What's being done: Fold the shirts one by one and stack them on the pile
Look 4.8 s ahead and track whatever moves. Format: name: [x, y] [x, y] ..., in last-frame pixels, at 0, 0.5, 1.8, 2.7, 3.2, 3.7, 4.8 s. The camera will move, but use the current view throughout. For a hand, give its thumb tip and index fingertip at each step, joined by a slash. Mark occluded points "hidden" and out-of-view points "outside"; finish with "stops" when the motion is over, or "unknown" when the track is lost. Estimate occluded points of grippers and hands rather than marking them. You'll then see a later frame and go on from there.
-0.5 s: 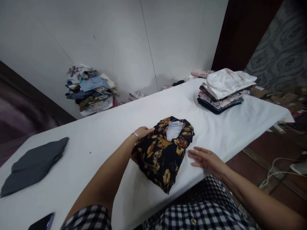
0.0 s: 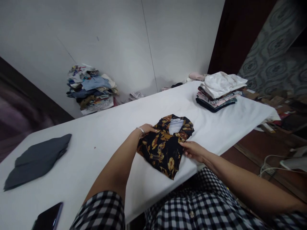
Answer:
black and gold floral shirt: [166, 144] [165, 113] [171, 144] [170, 145] [169, 144] [170, 144] [170, 146]
left hand: [159, 132]/[156, 132] [150, 106]/[147, 106] [154, 143]/[153, 140] [149, 139]/[147, 140] [153, 136]/[154, 135] [155, 133]/[155, 136] [157, 144]/[153, 138]
right hand: [179, 144]/[181, 147] [182, 113]/[185, 114] [184, 136]/[181, 129] [183, 131]/[183, 127] [175, 128]/[173, 127] [171, 125]/[169, 126] [184, 132]/[183, 126]

